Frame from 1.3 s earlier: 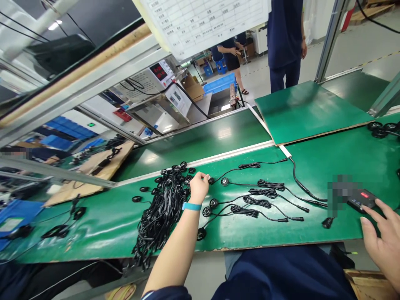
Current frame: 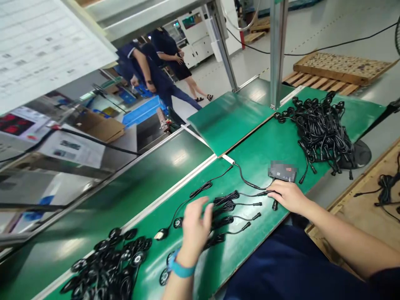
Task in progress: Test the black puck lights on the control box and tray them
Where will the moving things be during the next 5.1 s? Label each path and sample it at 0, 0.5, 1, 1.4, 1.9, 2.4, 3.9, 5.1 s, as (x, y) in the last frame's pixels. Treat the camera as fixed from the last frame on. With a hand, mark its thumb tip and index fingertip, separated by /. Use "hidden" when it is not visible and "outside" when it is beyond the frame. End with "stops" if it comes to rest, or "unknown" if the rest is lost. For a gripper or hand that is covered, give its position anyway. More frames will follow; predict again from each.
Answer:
black puck light with cable: (163, 234) (163, 234) (165, 231) (175, 218) (184, 210) (179, 209) (186, 205) (177, 211)
small white cap: (159, 236) (159, 236) (159, 236) (159, 236) (159, 236) (159, 236) (176, 209) (178, 209)
black control box lead: (264, 193) (269, 191) (270, 190) (268, 189) (267, 190) (271, 188) (273, 189) (268, 190)
left hand: (210, 208)/(208, 202) (254, 199)/(252, 201) (235, 174)/(234, 176) (249, 186)/(248, 186) (264, 188)/(263, 195) (268, 188)/(267, 193) (187, 208)/(181, 205) (264, 195)/(264, 193)
right hand: (269, 193)/(266, 191) (271, 190)/(269, 191) (271, 190)/(267, 190) (270, 190)/(267, 188) (271, 192)/(266, 189) (275, 190)/(269, 188) (292, 187)/(294, 176) (269, 193)/(267, 191)

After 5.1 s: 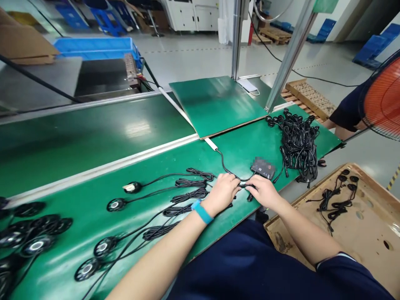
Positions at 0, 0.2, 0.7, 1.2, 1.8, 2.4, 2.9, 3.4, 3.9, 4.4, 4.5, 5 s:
black puck light with cable: (133, 187) (138, 187) (134, 188) (130, 191) (133, 190) (131, 189) (138, 188) (141, 186) (124, 195) (111, 200) (111, 202) (115, 195)
small white cap: (129, 187) (129, 187) (129, 187) (129, 187) (132, 187) (133, 188) (133, 188) (133, 188) (123, 194) (113, 200) (113, 201) (176, 161)
left hand: (241, 188)/(241, 186) (243, 185)/(241, 190) (245, 186)/(243, 189) (229, 187)/(228, 178) (144, 187)/(131, 184) (219, 191)/(218, 183) (237, 190)/(232, 196) (218, 189)/(215, 178) (146, 189)/(138, 186) (146, 189)/(140, 187) (147, 189)/(139, 188) (133, 227)/(133, 215)
right hand: (246, 187)/(244, 186) (247, 186)/(245, 187) (248, 186)/(244, 185) (272, 184)/(270, 177) (267, 184)/(267, 175) (253, 189)/(251, 183) (245, 190)/(248, 191) (254, 184)/(255, 184) (159, 185)/(160, 180) (136, 186)/(143, 187) (131, 185)/(142, 186) (183, 157)/(186, 157)

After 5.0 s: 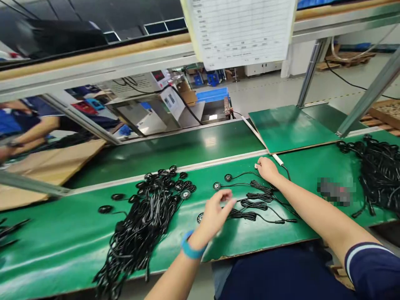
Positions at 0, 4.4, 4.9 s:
black puck light with cable: (217, 186) outside outside
black puck light with cable: (201, 217) (397, 257) (375, 245)
left hand: (234, 200)/(232, 194) outside unknown
right hand: (257, 165)/(258, 166) outside unknown

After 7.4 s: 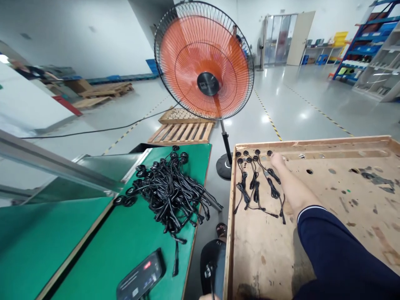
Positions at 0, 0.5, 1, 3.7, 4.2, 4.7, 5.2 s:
right hand: (267, 157)/(271, 156) (264, 162)/(264, 161) (253, 232)/(255, 240) unknown

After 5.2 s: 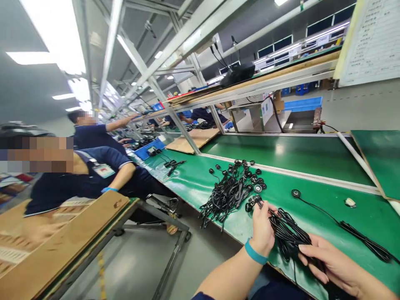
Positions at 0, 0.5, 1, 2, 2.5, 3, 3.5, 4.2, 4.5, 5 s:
bunch of black puck lights: (281, 227) (321, 237) (330, 240) (330, 240) hidden hidden hidden hidden hidden hidden
black puck light with cable: hidden hidden hidden (281, 228) (281, 228) (278, 224) (277, 220) (276, 217) (271, 215) (272, 222)
left hand: (268, 200)/(267, 206) (301, 221)/(301, 226) (277, 223)/(268, 208) unknown
right hand: (298, 245)/(302, 258) (355, 255)/(360, 256) (295, 292)/(307, 274) (344, 279)/(334, 269) (360, 295)/(338, 275) (360, 282)/(347, 273) (344, 262)/(344, 258) (347, 255)/(342, 253) (345, 256)/(336, 251) (331, 220)/(334, 219)

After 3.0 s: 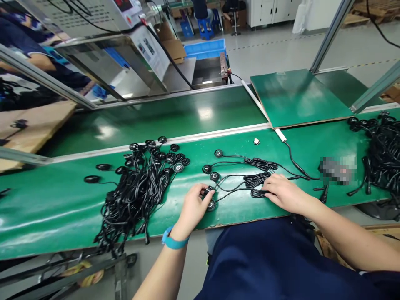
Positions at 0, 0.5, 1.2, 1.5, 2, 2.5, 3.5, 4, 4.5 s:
black puck light with cable: (214, 176) (214, 176) (214, 176) (214, 176) (214, 176) (214, 176) (209, 179) (204, 173) (205, 172)
black puck light with cable: (207, 192) (206, 188) (205, 185) (200, 186) (204, 191) stops
left hand: (213, 191)/(209, 191) (208, 192)/(206, 193) (211, 182)/(205, 175) (209, 183)/(204, 180) (204, 164)/(195, 159) (214, 168)/(210, 170) (211, 171)/(202, 173) (210, 174)/(202, 172) (215, 207)/(214, 203)
right hand: (267, 193)/(261, 192) (259, 185)/(259, 183) (259, 181)/(258, 180) (259, 181)/(255, 181) (249, 161)/(251, 158) (261, 160)/(261, 157) (264, 166)/(266, 161) (280, 181)/(283, 182) (280, 184)/(275, 184)

